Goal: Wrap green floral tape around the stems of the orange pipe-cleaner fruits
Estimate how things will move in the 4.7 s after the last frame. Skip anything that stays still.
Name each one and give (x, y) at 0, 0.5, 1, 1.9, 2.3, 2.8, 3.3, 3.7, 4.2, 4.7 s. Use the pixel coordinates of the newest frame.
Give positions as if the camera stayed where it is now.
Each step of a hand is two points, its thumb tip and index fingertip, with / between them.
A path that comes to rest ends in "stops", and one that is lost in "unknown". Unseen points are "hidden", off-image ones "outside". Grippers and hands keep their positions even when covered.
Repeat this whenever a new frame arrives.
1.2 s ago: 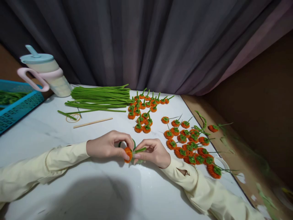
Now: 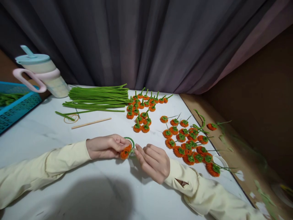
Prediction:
orange pipe-cleaner fruit with green stem: (126, 152) (127, 146) (123, 153) (124, 147) (122, 150) (119, 154) (118, 156) (121, 155) hidden hidden
left hand: (128, 151)/(129, 151) (129, 143)/(135, 144) (126, 167)/(127, 162) (131, 147)/(130, 150) (129, 155)/(126, 154) (126, 156)/(120, 160) (121, 160)/(123, 163) (126, 153)/(121, 157) (126, 152)/(121, 160) (125, 154)/(120, 164)
right hand: (138, 157)/(134, 157) (133, 150)/(132, 152) (130, 159)/(130, 157) (137, 153)/(131, 149) (128, 154)/(127, 155) (129, 157)/(128, 159) (130, 161)/(126, 162) (132, 156)/(127, 154) (130, 153)/(129, 155) (131, 158)/(127, 161)

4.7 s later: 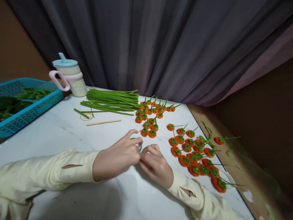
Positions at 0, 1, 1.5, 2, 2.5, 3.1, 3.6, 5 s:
left hand: (135, 155)/(130, 163) (137, 160)/(128, 163) (135, 160)/(130, 165) (133, 152)/(134, 157) (137, 158)/(129, 163) (133, 159)/(127, 167) (132, 155)/(128, 162) (132, 158)/(124, 164)
right hand: (141, 159)/(137, 162) (140, 160)/(136, 162) (144, 169)/(136, 163) (145, 153)/(140, 154) (142, 161)/(136, 164) (141, 166)/(135, 160) (141, 159)/(136, 159) (147, 164)/(139, 158)

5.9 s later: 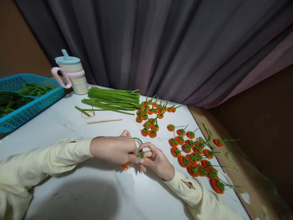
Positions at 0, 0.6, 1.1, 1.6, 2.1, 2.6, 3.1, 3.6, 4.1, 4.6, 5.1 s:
left hand: (137, 159)/(129, 171) (139, 164)/(125, 178) (137, 153)/(134, 159) unknown
right hand: (140, 158)/(139, 151) (142, 162)/(136, 161) (142, 160)/(138, 162) (142, 165)/(136, 160) (143, 162)/(137, 158) (143, 160)/(138, 156) (143, 163)/(137, 158) (142, 159)/(139, 157) (144, 160)/(139, 155) (143, 161)/(138, 158) (145, 159)/(140, 160)

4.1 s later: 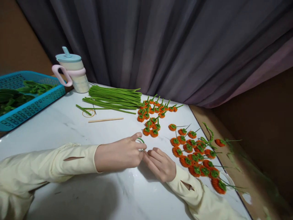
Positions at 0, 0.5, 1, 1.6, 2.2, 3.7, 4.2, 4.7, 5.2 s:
left hand: (140, 158)/(131, 160) (141, 159)/(133, 162) (145, 153)/(137, 157) (144, 151)/(138, 154) (141, 150)/(136, 154) (143, 156)/(138, 158) (143, 157)/(135, 160) (137, 162)/(132, 161) (137, 151)/(130, 157)

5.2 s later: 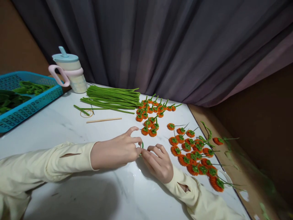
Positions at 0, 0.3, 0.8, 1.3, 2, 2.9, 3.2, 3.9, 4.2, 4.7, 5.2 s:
left hand: (135, 151)/(129, 157) (133, 150)/(128, 157) (138, 157)/(133, 156) (137, 150)/(137, 154) (136, 149)/(135, 155) (134, 164)/(131, 170) (141, 163)/(135, 170) (145, 172)/(135, 176) (143, 165)/(134, 174) (144, 167)/(133, 172) (142, 166)/(133, 171)
right hand: (144, 154)/(141, 152) (145, 154)/(141, 153) (147, 158)/(142, 154) (145, 154)/(142, 152) (145, 157)/(140, 154) (138, 166)/(137, 168) (142, 166)/(141, 168) (148, 174)/(145, 174) (145, 168)/(141, 169) (143, 167)/(139, 171) (138, 164)/(132, 171)

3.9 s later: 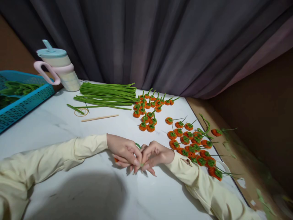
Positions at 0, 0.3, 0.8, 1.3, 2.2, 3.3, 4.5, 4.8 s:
orange pipe-cleaner fruit with green stem: (117, 161) (114, 156) (115, 158) (114, 156) (114, 156) (126, 152) (155, 172) (160, 171)
left hand: (142, 168)/(133, 173) (140, 161)/(131, 170) (141, 162)/(131, 168) (140, 162)/(131, 167) (140, 163)/(130, 170) (145, 146)/(140, 154) (149, 150)/(144, 158) (148, 150)/(141, 155)
right hand: (146, 169)/(144, 169) (143, 164)/(139, 165) (140, 163)/(137, 167) (135, 161)/(130, 168) (136, 162)/(131, 170) (139, 161)/(136, 142) (148, 175)/(143, 163) (153, 170)/(151, 158)

